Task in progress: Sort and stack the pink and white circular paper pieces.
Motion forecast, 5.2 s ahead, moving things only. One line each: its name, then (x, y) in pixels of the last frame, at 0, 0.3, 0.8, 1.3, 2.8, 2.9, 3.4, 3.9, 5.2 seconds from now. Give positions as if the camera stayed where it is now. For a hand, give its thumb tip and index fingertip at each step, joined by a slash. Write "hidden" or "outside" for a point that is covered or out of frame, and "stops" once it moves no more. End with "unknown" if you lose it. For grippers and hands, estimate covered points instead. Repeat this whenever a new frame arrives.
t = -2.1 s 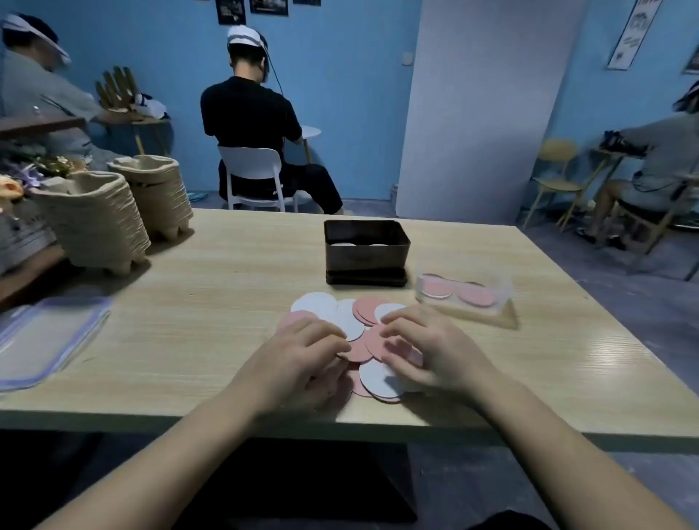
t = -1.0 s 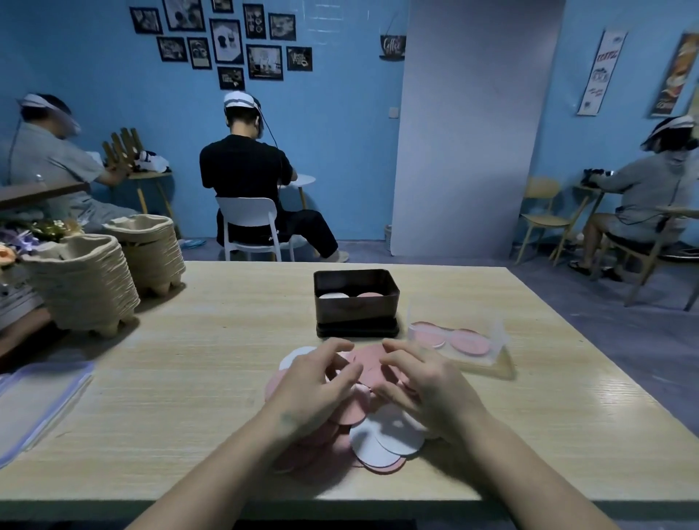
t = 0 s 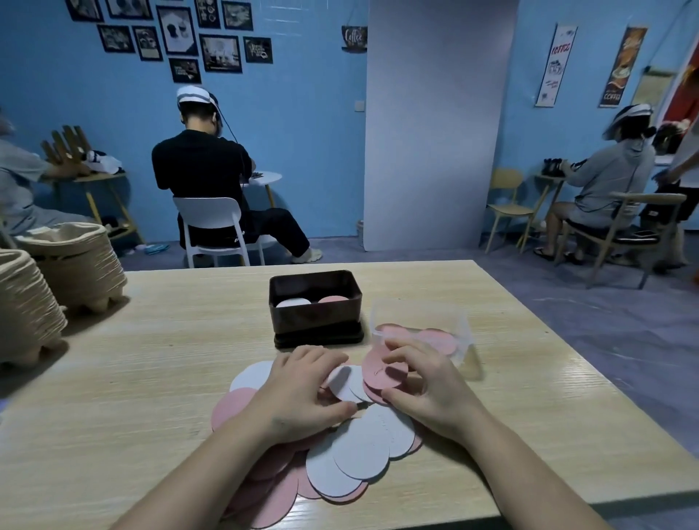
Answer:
stack of pink and white paper discs: (383, 368) (383, 372) (356, 369) (318, 378) (324, 383) (324, 379) (354, 367) (353, 366) (327, 367)
white paper disc: (343, 384) (341, 385) (277, 378) (316, 377) (324, 383) (324, 379) (354, 367) (353, 366) hidden
left hand: (354, 405)/(349, 360) (361, 404)/(353, 356) (285, 401)/(287, 351) (323, 413)/(319, 357) (299, 389)/(306, 381) (300, 388)/(307, 379) (312, 397)/(307, 350) (320, 395)/(318, 349) (302, 381)/(309, 368)
right hand: (387, 389)/(384, 363) (385, 391)/(383, 367) (357, 390)/(356, 364) (330, 399)/(326, 372) (323, 415)/(331, 389) (323, 407)/(332, 384) (352, 395)/(362, 377) (353, 396)/(364, 379) (327, 396)/(331, 366)

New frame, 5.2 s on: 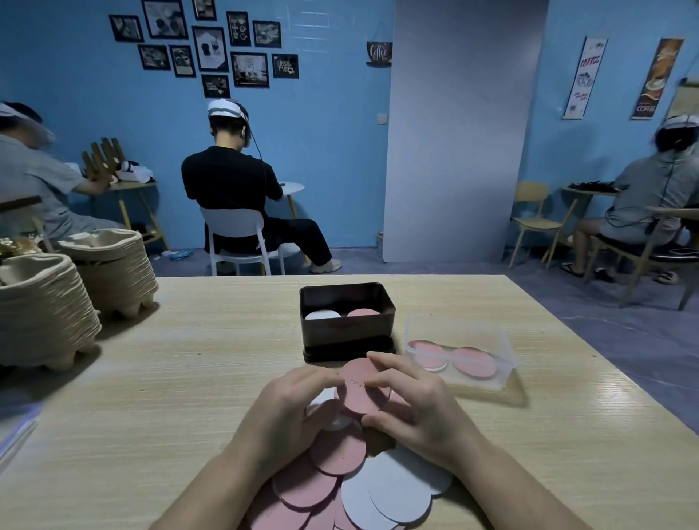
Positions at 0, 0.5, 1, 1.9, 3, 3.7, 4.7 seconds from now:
stack of pink and white paper discs: (363, 386) (384, 382) (387, 377) (363, 386) (350, 383) (347, 394) (340, 403)
pink paper disc: hidden (353, 397) (330, 386) (363, 386) (350, 383) (347, 394) (340, 403)
pink paper disc: hidden hidden hidden hidden hidden (268, 426) (288, 401)
left hand: (337, 399)/(344, 386) (356, 418)/(354, 364) (328, 405)/(325, 367) (351, 410)/(352, 376) (310, 388)/(311, 359) (273, 448)/(274, 397) (286, 434)/(283, 387)
right hand: (364, 417)/(367, 385) (382, 413)/(388, 388) (384, 405)/(389, 383) (364, 416)/(361, 377) (345, 415)/(350, 375) (345, 425)/(348, 390) (335, 438)/(338, 395)

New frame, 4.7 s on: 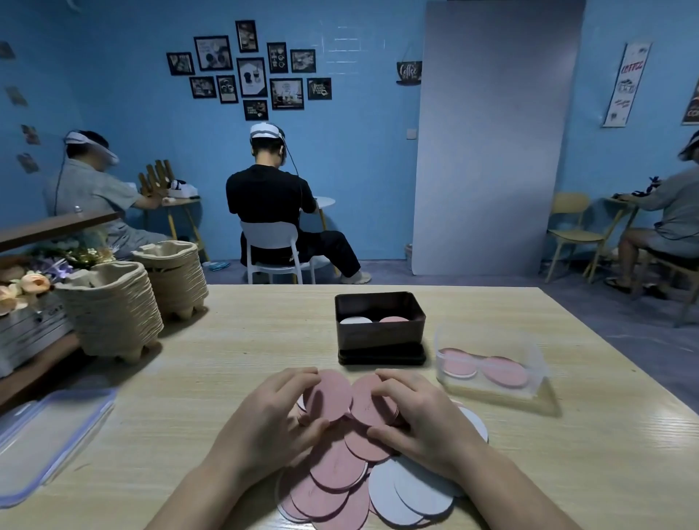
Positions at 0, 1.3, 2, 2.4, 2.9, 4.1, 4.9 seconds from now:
stack of pink and white paper discs: (374, 400) (381, 394) (409, 423) (406, 418) (400, 418) (398, 389) (398, 392)
pink paper disc: (327, 396) (381, 394) (408, 422) (405, 417) hidden hidden hidden
pink paper disc: (368, 440) (368, 440) (366, 436) (349, 417) (397, 417) (398, 389) (403, 396)
left hand: (325, 426)/(322, 383) (352, 427)/(351, 397) (382, 456)/(365, 406) (349, 449)/(348, 405) (395, 447)/(399, 393) (365, 407)/(365, 378) (377, 414)/(370, 370)
right hand: (369, 431)/(372, 393) (380, 426)/(381, 387) (402, 460)/(406, 416) (403, 453)/(404, 409) (399, 452)/(400, 410) (395, 420)/(403, 390) (390, 422)/(393, 378)

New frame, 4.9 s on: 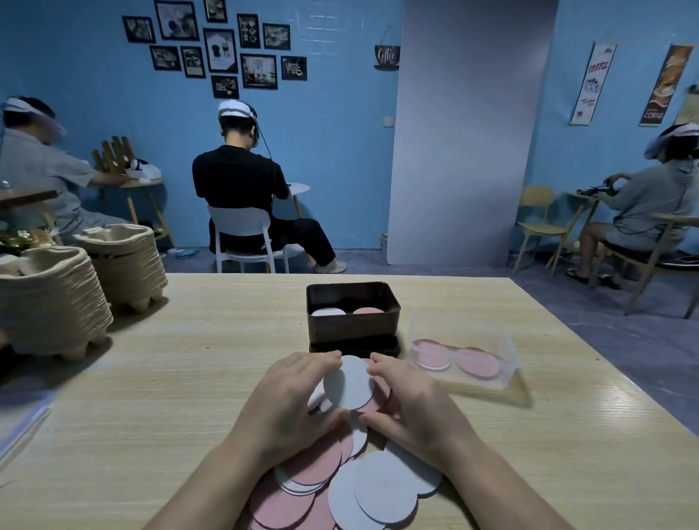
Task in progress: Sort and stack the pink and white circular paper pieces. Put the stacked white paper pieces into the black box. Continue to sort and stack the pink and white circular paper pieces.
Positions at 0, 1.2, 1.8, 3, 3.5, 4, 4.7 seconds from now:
stack of pink and white paper discs: (371, 388) (360, 392) (362, 337) (325, 309) stops
left hand: (348, 411)/(342, 365) (334, 412)/(340, 386) (321, 360)/(323, 333) (307, 332)/(312, 302) (307, 331)/(312, 309) (323, 397)/(325, 385) (334, 408)/(332, 398)
right hand: (363, 419)/(366, 373) (361, 427)/(370, 393) (361, 363)/(375, 340) (327, 315)/(326, 293) (353, 310)/(350, 309) (370, 397)/(370, 395) (407, 429)/(405, 397)

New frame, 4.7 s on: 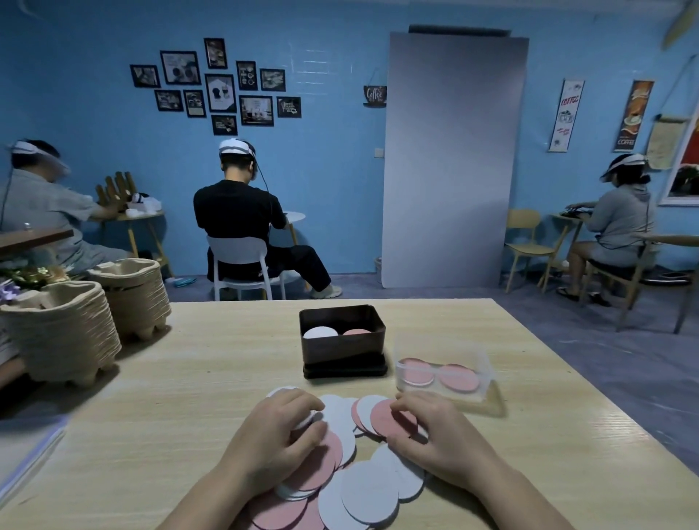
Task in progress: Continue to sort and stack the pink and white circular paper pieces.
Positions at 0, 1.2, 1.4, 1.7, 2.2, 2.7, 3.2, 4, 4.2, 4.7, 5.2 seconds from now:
stack of pink and white paper discs: (393, 419) (411, 407) (390, 404) (358, 404) (366, 401) (367, 400) (368, 405) (339, 396) (339, 400) (341, 405) (344, 402)
white paper disc: hidden hidden hidden hidden hidden hidden hidden (281, 404) (280, 406) (281, 407) (306, 393)
left hand: (324, 421)/(323, 413) (359, 421)/(362, 376) (353, 422)/(355, 381) (355, 427)/(354, 385) (352, 422)/(350, 397) (343, 418)/(353, 401) (347, 417)/(355, 404) (290, 402)/(291, 386) (283, 422)/(284, 387) (280, 427)/(275, 398) (302, 420)/(297, 385)
right hand: (391, 439)/(389, 410) (409, 426)/(412, 395) (385, 423)/(385, 387) (360, 428)/(360, 390) (367, 424)/(378, 407) (365, 430)/(370, 403) (363, 435)/(367, 405) (333, 419)/(340, 391) (329, 424)/(338, 396) (334, 430)/(344, 407) (334, 424)/(337, 389)

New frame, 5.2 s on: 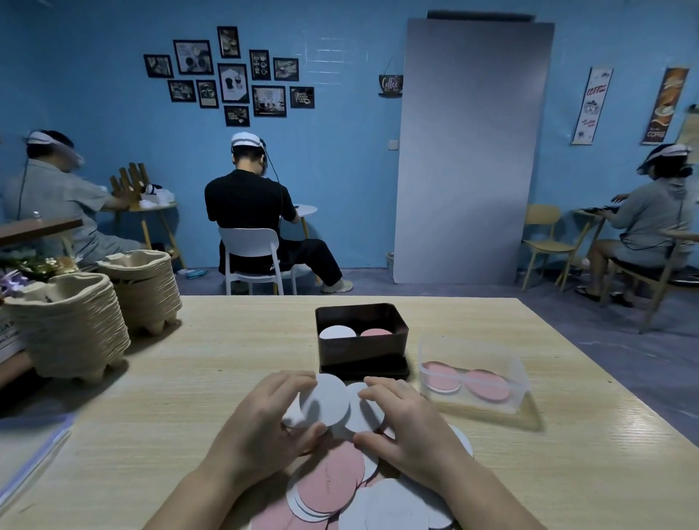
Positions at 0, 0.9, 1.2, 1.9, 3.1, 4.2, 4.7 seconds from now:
white paper disc: (324, 400) (356, 410) (359, 407) hidden hidden hidden hidden
left hand: (320, 429)/(315, 390) (330, 426)/(334, 405) (311, 416)/(304, 386) (348, 434)/(335, 394) (313, 437)/(310, 403) (338, 430)/(335, 395) (333, 428)/(337, 395)
right hand: (356, 435)/(358, 396) (355, 441)/(360, 409) (356, 438)/(362, 406) (355, 437)/(356, 410) (360, 434)/(366, 410) (362, 431)/(366, 409) (359, 434)/(360, 403)

